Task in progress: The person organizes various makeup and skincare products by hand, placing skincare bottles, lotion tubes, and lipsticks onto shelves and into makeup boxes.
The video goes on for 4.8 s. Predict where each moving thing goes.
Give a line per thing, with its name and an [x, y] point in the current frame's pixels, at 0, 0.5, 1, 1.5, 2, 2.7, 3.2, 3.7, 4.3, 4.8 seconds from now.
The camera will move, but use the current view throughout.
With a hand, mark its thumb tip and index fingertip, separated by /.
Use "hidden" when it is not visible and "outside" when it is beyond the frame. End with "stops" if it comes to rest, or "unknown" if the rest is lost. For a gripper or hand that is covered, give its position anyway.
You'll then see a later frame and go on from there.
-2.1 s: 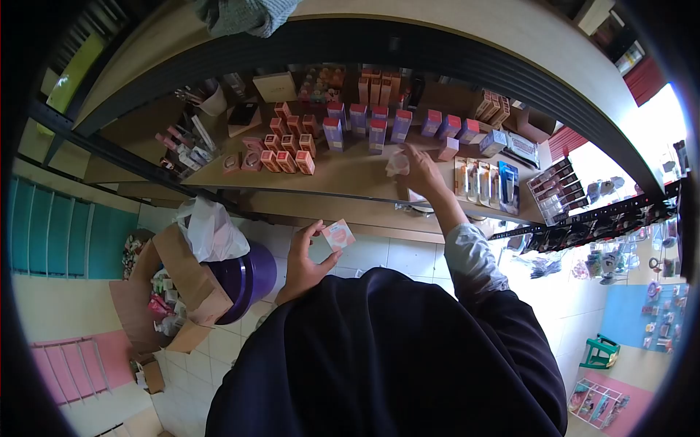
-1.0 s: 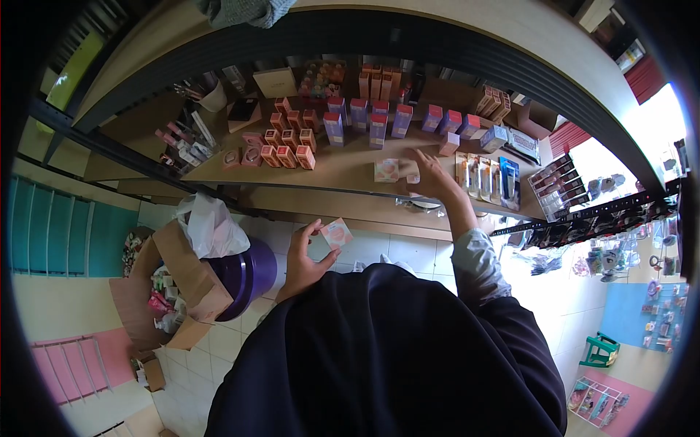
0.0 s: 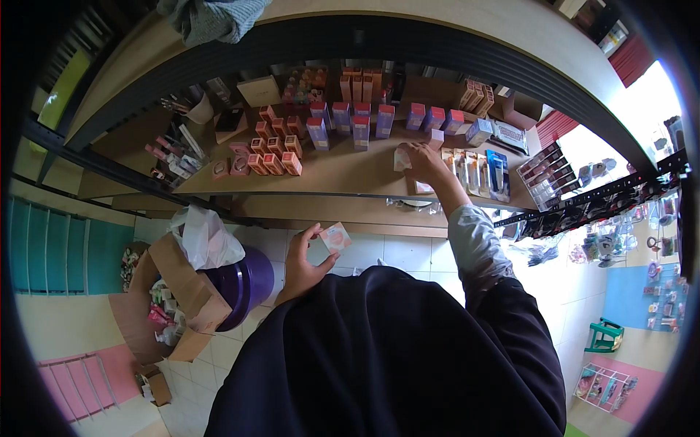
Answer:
square pink-and-white cosmetic box: [336, 237] [333, 236] [332, 235] [340, 221] [341, 225] [340, 227] [340, 229] [341, 217] [351, 207] [358, 178]
left hand: [334, 256]/[317, 225] [333, 255]/[316, 223] [331, 254]/[313, 221] [339, 241]/[320, 208] [339, 245]/[321, 212] unknown
right hand: [406, 171]/[401, 149] [399, 170]/[404, 146] [408, 166]/[409, 136] [416, 170]/[415, 146] [401, 171]/[403, 145] [406, 168]/[406, 144] [403, 164]/[408, 142] [382, 192]/[379, 163] [363, 222]/[358, 185] [366, 192]/[362, 164]

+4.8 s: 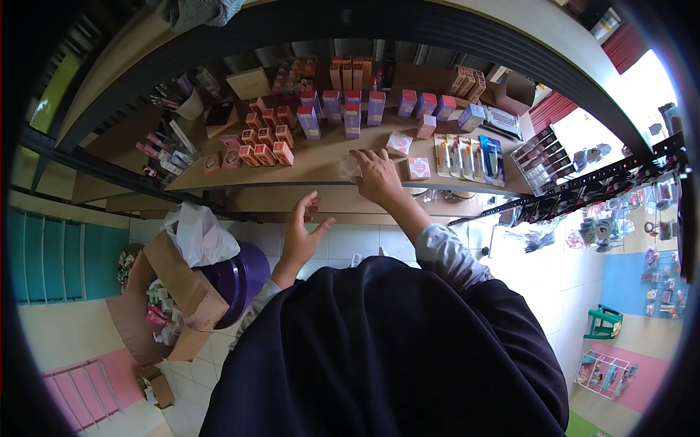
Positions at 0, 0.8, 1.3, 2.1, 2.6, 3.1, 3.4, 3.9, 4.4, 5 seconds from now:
square pink-and-white cosmetic box: [399, 143] [399, 143] [399, 143] [399, 143] [399, 143] [399, 143] [399, 143] [399, 143] [393, 143] [381, 160]
square pink-and-white cosmetic box: [419, 168] [417, 168] [417, 169] [310, 161] stops
left hand: [334, 222]/[315, 192] [325, 238]/[311, 211] [320, 241]/[306, 216] [305, 250]/[289, 227] [310, 249]/[296, 226] [310, 227]/[303, 203] [324, 198]/[316, 169] [324, 201]/[314, 172] [329, 225]/[323, 200] [331, 228]/[324, 204]
right hand: [358, 179]/[354, 151] [415, 184]/[421, 166] [411, 179]/[423, 164] [307, 178]/[314, 148] [358, 176]/[352, 149] [363, 174]/[354, 147] [355, 175]/[349, 149] [351, 173]/[347, 149] [398, 155]/[393, 129] [381, 175]/[379, 144]

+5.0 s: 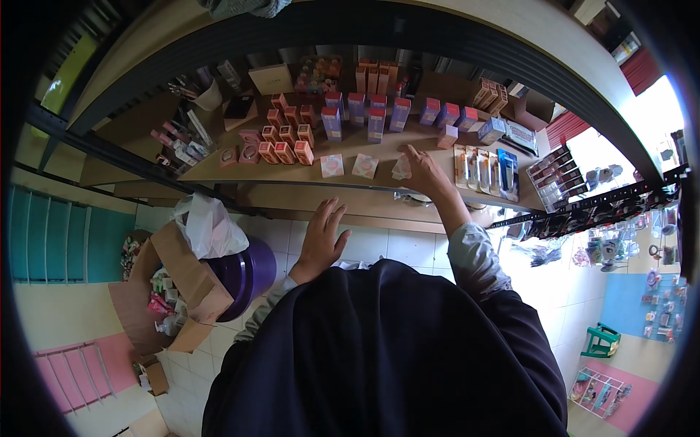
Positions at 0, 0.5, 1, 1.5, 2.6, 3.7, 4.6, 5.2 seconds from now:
small pink patterned cosmetic pack: hidden hidden hidden hidden hidden hidden [167, 258] [144, 261]
left hand: [348, 232]/[343, 207] [364, 212]/[362, 184] [372, 206]/[368, 177] [374, 207]/[369, 178] [376, 208]/[372, 179] [183, 304]/[169, 299] [170, 261]/[163, 256] [150, 258]/[139, 256]
right hand: [401, 181]/[402, 150] [403, 181]/[402, 152] [405, 180]/[403, 152] [399, 182]/[400, 150] [400, 182]/[402, 151] [223, 237]/[222, 231] [180, 253]/[178, 246] [176, 252]/[176, 245]

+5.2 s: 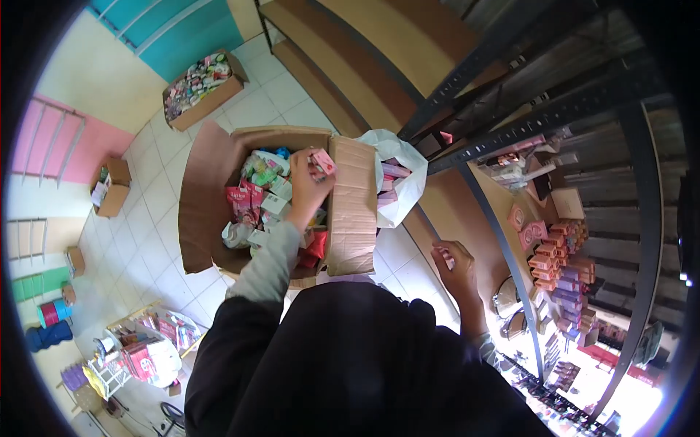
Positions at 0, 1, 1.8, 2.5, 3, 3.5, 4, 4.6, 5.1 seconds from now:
small pink patterned cosmetic pack: [320, 165] [592, 273] [578, 237] [577, 236] [576, 234] [576, 231] hidden hidden hidden
left hand: [337, 176]/[319, 151] [507, 300]/[525, 288] [468, 302]/[484, 289] [480, 304]/[493, 292] unknown
right hand: [435, 253]/[437, 244] [596, 279]/[600, 272] [590, 233]/[595, 227] [585, 236]/[590, 229] [583, 236]/[588, 229] [580, 233]/[585, 224] [576, 227]/[576, 224] [547, 253]/[547, 251] [437, 245]/[442, 247]

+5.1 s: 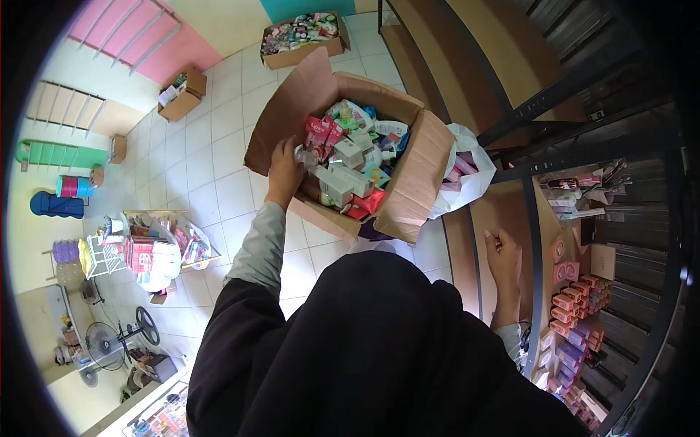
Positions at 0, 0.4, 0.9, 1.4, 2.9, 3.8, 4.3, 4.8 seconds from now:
tall lavender box with red top: hidden hidden hidden hidden [466, 167] [532, 387] [567, 398] [567, 380]
left hand: [299, 162]/[295, 137] [334, 183]/[341, 161] [361, 192]/[366, 176] [380, 170]/[387, 157] [458, 143]/[465, 134] [525, 383]/[550, 368] [514, 366]/[531, 351] [511, 360]/[527, 345]
right hand: [488, 232]/[490, 238] [478, 230]/[482, 233] [478, 234]/[481, 233] [482, 240]/[485, 238] [500, 237]/[511, 222] [525, 391]/[541, 384] [566, 393]/[573, 391] [566, 375]/[574, 373]

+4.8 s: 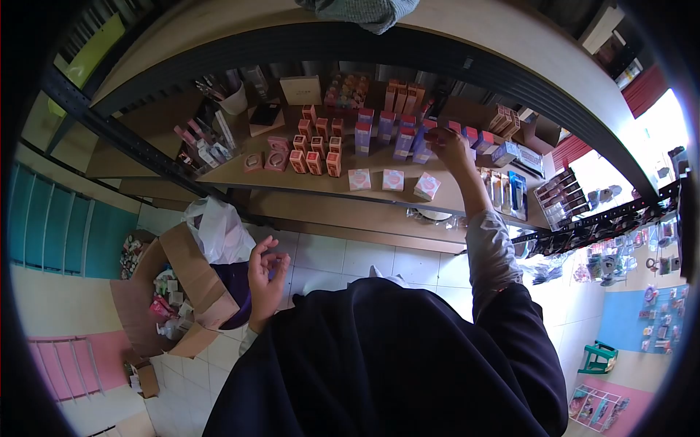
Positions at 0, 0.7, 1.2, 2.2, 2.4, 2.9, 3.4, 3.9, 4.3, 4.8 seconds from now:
tall lavender box with red top: [386, 126] [386, 126] [384, 131] [380, 141] [380, 141] hidden hidden hidden hidden hidden
left hand: [287, 260]/[271, 238] [285, 263]/[269, 242] [268, 275]/[251, 258] [267, 274]/[250, 256] [265, 274]/[248, 257] [217, 281]/[215, 281] [174, 303]/[169, 300] [161, 292]/[159, 289] [161, 287]/[163, 287] [174, 291]/[168, 282]
right hand: [430, 145]/[430, 133] [432, 130]/[431, 116] [385, 125]/[382, 116] [390, 130]/[387, 116] [409, 109]/[407, 100] [323, 171]/[335, 172] [246, 232]/[244, 227] [214, 246]/[214, 241] [214, 246]/[213, 242] [175, 265]/[177, 266]

